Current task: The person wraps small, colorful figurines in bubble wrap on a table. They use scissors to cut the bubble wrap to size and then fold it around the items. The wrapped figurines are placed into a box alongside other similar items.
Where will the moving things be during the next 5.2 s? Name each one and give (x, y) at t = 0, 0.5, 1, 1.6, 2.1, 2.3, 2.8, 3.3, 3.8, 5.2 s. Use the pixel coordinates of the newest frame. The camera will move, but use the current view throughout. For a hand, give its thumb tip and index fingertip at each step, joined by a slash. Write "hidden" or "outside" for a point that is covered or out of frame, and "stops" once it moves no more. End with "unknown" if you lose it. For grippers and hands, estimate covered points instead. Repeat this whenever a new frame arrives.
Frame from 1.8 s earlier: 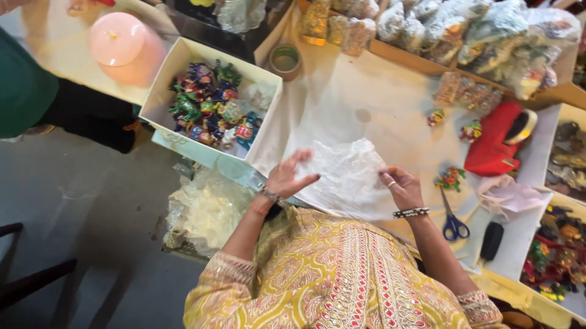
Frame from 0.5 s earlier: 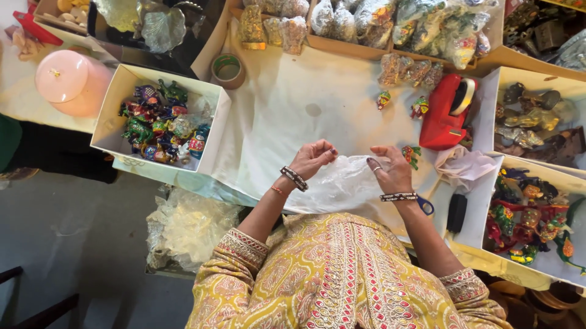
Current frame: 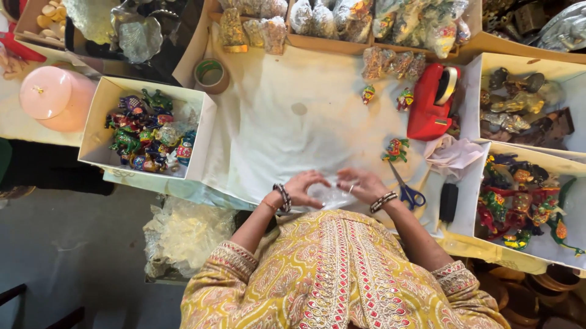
clear bubble wrap sheet: (331, 194) (341, 192) (359, 170) (349, 154) (332, 151) (341, 149) (332, 154) (337, 139) (327, 153) (334, 179)
left hand: (322, 207)/(329, 185) (335, 210)/(338, 196) (347, 174)/(356, 167) (326, 154)/(337, 152) (346, 158)/(345, 147) (348, 165)/(350, 143) (338, 167)/(337, 158) (325, 151)/(326, 149) (328, 154)/(331, 152) (330, 147)/(339, 142)
right hand: (343, 181)/(343, 170) (353, 194)/(348, 191) (380, 167)/(376, 154) (378, 163)/(378, 150) (388, 145)/(379, 141) (370, 146)/(347, 162) (365, 142)/(364, 143) (397, 126)/(382, 130) (356, 149)/(355, 147) (357, 157)/(351, 154)

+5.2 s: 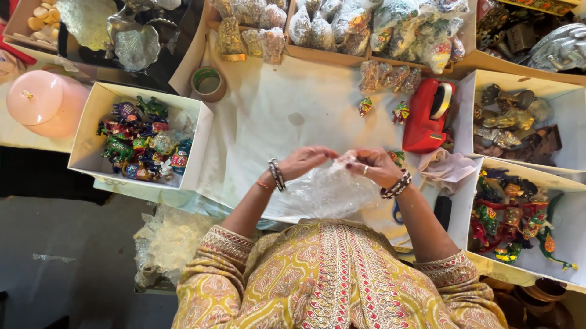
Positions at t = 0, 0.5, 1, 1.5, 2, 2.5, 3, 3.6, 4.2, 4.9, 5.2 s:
clear bubble wrap sheet: (328, 187) (327, 166) (326, 166) (356, 166) (333, 158) (322, 165) (328, 176) (307, 152) (304, 156) (288, 154) (293, 159)
left hand: (325, 155)/(333, 150) (329, 151)/(333, 151) (328, 154)/(330, 159) (281, 134)/(287, 138) (313, 141)/(323, 140) (296, 126)/(308, 133) (328, 141)/(326, 143) (330, 169)/(335, 150) (289, 153)/(290, 140) (239, 148)/(232, 145) (286, 167)/(289, 173)
right hand: (351, 166)/(345, 162) (369, 152)/(344, 153) (343, 159)/(335, 157) (388, 143)/(386, 144) (362, 155)/(358, 152) (354, 162)/(351, 167) (339, 163)/(342, 153) (349, 157)/(348, 146) (328, 182)/(327, 162) (334, 182)/(340, 165) (333, 179)/(333, 156)

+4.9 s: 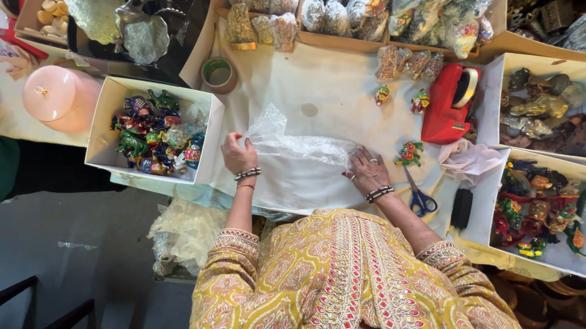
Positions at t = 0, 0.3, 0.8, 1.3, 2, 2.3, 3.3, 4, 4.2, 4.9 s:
blue-handled scissors: (417, 194) (417, 194) (417, 194) (417, 194) (434, 185) (431, 188) (373, 195) (360, 179) (359, 178) (357, 167)
left hand: (248, 141)/(241, 137) (296, 160)/(299, 165) (337, 160)/(341, 147) (324, 136)/(330, 121) (344, 161)/(347, 136) (344, 161)/(347, 135) (340, 156)/(344, 134) (338, 166)/(339, 164) stops
right hand: (345, 174)/(352, 157) (344, 171)/(345, 148) (343, 168)/(351, 135) (345, 172)/(353, 141) (422, 199)/(427, 194) (413, 209)/(426, 205) (372, 213)/(369, 204) (357, 190)/(348, 193) (356, 189)/(347, 192) (352, 179)/(344, 181)

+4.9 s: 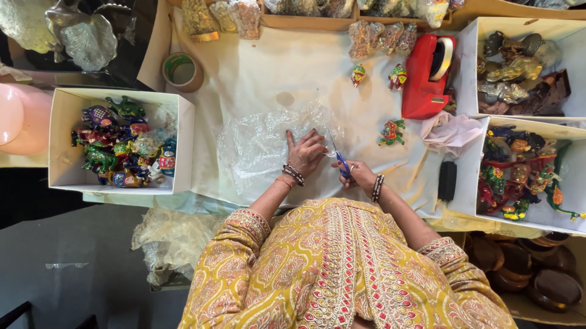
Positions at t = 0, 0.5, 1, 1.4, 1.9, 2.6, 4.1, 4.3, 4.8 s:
clear bubble wrap sheet: (275, 146) (274, 146) (275, 145) (277, 143) (279, 143) (292, 144) (288, 152) (288, 152) (288, 146)
blue-handled scissors: (341, 159) (337, 150) (338, 144) (332, 131) (332, 123) (338, 161) (334, 157) (334, 157) (341, 159)
left hand: (323, 155)/(324, 154) (322, 155)/(324, 153) (321, 155)/(323, 153) (321, 154)/(323, 152) (321, 154)/(322, 152) (337, 185)/(334, 173) (180, 100)/(180, 113) (166, 101)/(166, 111) (321, 171)/(316, 136)
right hand: (340, 164)/(332, 167) (337, 155)/(333, 157) (335, 149)/(333, 150) (333, 138)/(328, 137) (330, 127)/(328, 126) (341, 170)/(340, 152) (342, 171)/(339, 150) (341, 170)/(339, 150) (345, 171)/(344, 151)

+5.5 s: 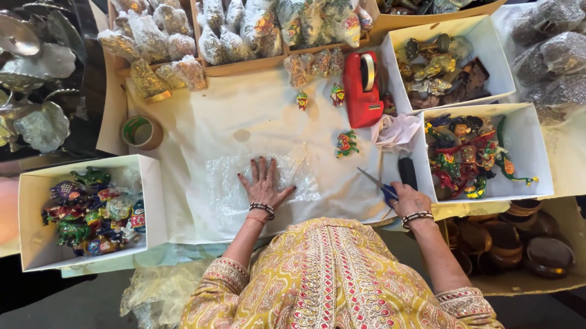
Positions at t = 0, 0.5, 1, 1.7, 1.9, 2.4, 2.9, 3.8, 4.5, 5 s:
clear bubble wrap sheet: (261, 181) (264, 183) (262, 181) (258, 182) (261, 182) (259, 177) (259, 180) (251, 188) stops
blue-handled scissors: (385, 189) (365, 196) stops
dark green painted figurine: (92, 179) (92, 179) (92, 179) (92, 179) (92, 179) (92, 179) (92, 179) (92, 179) (89, 188) (71, 195)
left hand: (294, 189)/(272, 159) (305, 186)/(286, 156) (287, 196)/(272, 162) (239, 184)/(217, 171) (246, 183)/(235, 166) (266, 196)/(252, 170) (267, 200)/(251, 170) (106, 172)/(95, 170) (90, 187)/(64, 187) (52, 206)/(39, 205)
right hand: (390, 202)/(393, 185) (314, 184)/(312, 170) (287, 200)/(284, 170) (292, 182)/(281, 164) (283, 182)/(275, 163) (283, 199)/(275, 175) (284, 204)/(274, 179) stops

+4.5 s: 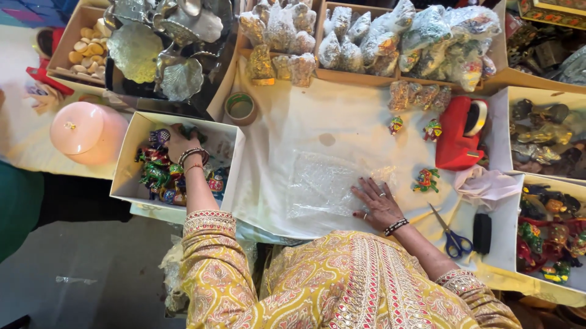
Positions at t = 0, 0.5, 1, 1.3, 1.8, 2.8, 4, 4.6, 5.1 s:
clear bubble wrap sheet: (334, 186) (334, 186) (334, 186) (334, 186) (334, 186) (329, 177) (320, 168) stops
dark green painted figurine: (190, 133) (183, 133) (307, 160) (338, 180) (337, 177) (335, 180) (328, 180) stops
left hand: (194, 133)/(177, 125) (170, 136)/(163, 132) (292, 153)/(293, 147) (330, 170)/(330, 166) (331, 182)/(330, 174) (347, 196)/(337, 176) (326, 198)/(313, 189) (307, 189)/(306, 191) (308, 190)/(307, 194)
right hand: (355, 215)/(353, 188) (355, 213)/(353, 186) (353, 209)/(352, 183) (352, 209)/(351, 183) (354, 208)/(352, 183) (348, 172)/(351, 163) (338, 188)/(331, 177) (332, 189)/(332, 178) (332, 190)/(332, 181)

